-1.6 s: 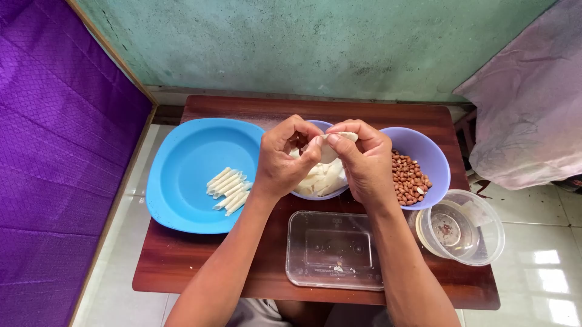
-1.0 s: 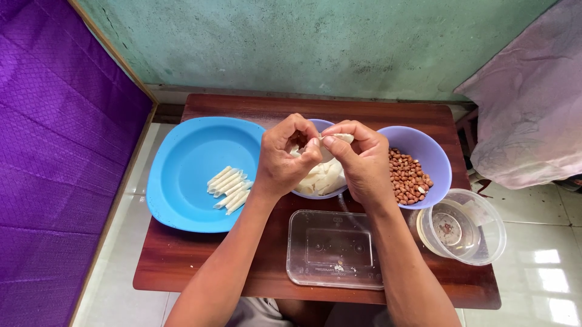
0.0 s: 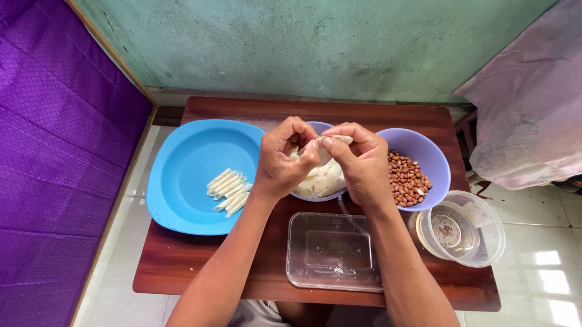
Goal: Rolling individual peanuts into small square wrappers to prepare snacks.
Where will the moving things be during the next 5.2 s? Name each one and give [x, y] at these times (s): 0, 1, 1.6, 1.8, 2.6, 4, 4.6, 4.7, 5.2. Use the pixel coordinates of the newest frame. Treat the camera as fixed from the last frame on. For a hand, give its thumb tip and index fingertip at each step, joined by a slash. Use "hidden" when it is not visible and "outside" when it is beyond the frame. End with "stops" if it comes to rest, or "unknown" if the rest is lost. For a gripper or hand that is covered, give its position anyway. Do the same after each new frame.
thin white pastry wrapper: [328, 147] [316, 149] [325, 148] [325, 149] [321, 146] stops
left hand: [316, 146]/[315, 145] [305, 142]/[303, 143] [320, 142]/[315, 140] [326, 143]/[318, 142] [316, 139]/[313, 137] [316, 141]/[315, 140] [319, 140]/[318, 138] [318, 141]/[318, 138] [312, 144]/[314, 141]

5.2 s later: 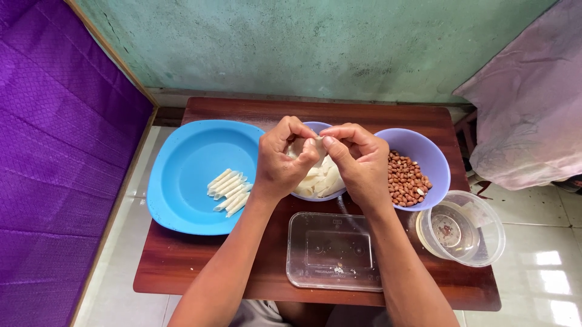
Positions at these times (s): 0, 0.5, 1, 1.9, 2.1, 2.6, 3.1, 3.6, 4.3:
thin white pastry wrapper: [318, 148] [318, 147] [318, 145] [318, 144] [331, 138] [341, 132] [341, 140] [373, 229] [333, 245]
left hand: [312, 144]/[313, 141] [315, 142]/[314, 141] [317, 142]/[315, 140] [314, 141]/[316, 138] [319, 144]/[320, 124] [321, 144]/[320, 118] [323, 140]/[323, 117] [336, 154]/[344, 148] [326, 244]/[331, 241]
right hand: [325, 140]/[323, 136] [324, 141]/[318, 134] [329, 140]/[324, 134] [324, 140]/[322, 133] [349, 124]/[348, 119] [364, 114]/[363, 111] [359, 119]/[358, 117] [366, 201]/[359, 191] [370, 249]/[364, 243]

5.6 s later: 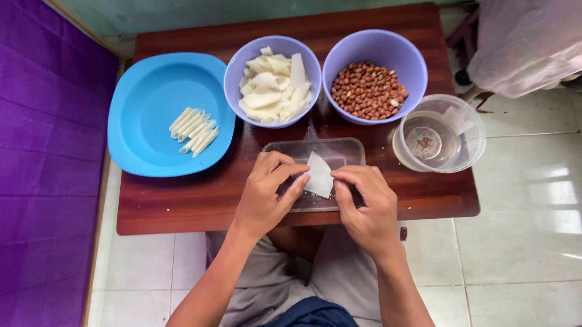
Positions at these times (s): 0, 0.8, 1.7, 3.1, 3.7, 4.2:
left hand: [307, 178]/[310, 170] [332, 85]/[338, 67] [330, 87]/[336, 67] stops
right hand: [336, 177]/[328, 175] [357, 99]/[351, 85] [354, 93]/[351, 88] [368, 86]/[361, 78] [376, 88]/[373, 87] [368, 93]/[361, 93]

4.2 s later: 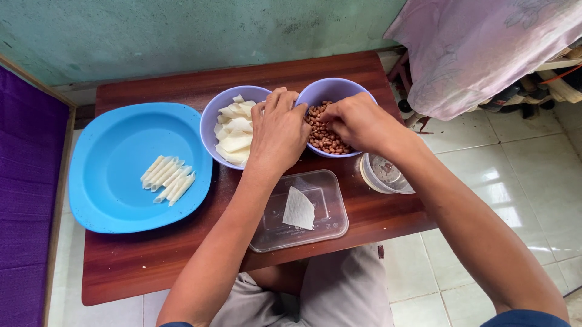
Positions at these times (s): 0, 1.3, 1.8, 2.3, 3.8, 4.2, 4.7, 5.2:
thin white pastry wrapper: [299, 210] [307, 210] [303, 205] [301, 198] stops
left hand: [300, 125]/[305, 108] [304, 227]/[303, 222] [301, 218]/[301, 215] [298, 212]/[300, 210] [298, 221]/[299, 219] stops
right hand: [333, 126]/[327, 126] [332, 214]/[326, 207] [332, 206]/[328, 202] [308, 214]/[303, 212] [302, 210]/[301, 205] [308, 214]/[303, 210] stops

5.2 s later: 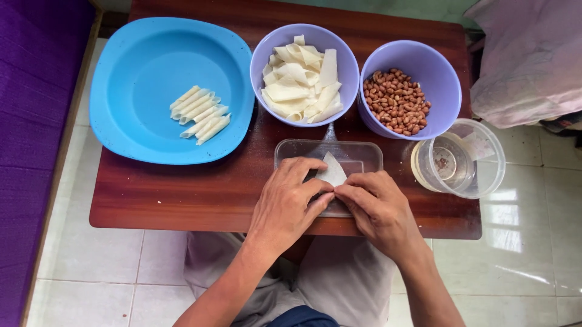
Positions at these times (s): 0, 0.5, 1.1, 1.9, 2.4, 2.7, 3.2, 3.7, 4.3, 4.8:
left hand: [330, 194]/[329, 191] [332, 193]/[328, 191] [328, 197]/[329, 185] [333, 193]/[331, 192] [332, 193]/[332, 186] [332, 188]/[329, 187] [330, 188]/[329, 180] [328, 186]/[327, 184] [327, 186]/[326, 181] [327, 184]/[324, 177]
right hand: [343, 191]/[336, 189] [340, 190]/[336, 189] [340, 195]/[338, 189] [341, 191]/[340, 189] [339, 191]/[337, 185] [340, 188]/[338, 186] [338, 184]/[335, 181] [337, 184]/[336, 183] [337, 181]/[333, 177] [337, 180]/[335, 177]

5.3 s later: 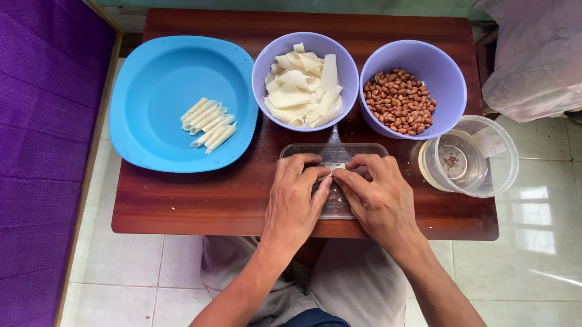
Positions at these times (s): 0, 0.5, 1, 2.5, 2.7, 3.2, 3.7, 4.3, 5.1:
thin white pastry wrapper: [335, 169] [326, 170] [320, 177] [325, 178] [327, 177] stops
left hand: [329, 180]/[327, 175] [327, 177]/[324, 173] [307, 168]/[313, 165] [322, 200]/[323, 194] [324, 199]/[325, 194] [325, 195]/[325, 193] [324, 192]/[326, 187] [325, 191]/[323, 191] [325, 188]/[321, 189]
right hand: [340, 173]/[336, 172] [338, 171]/[332, 166] [334, 170]/[331, 168] [333, 201]/[331, 195] [334, 195]/[332, 193] [335, 195]/[332, 194] [331, 189]/[335, 187] stops

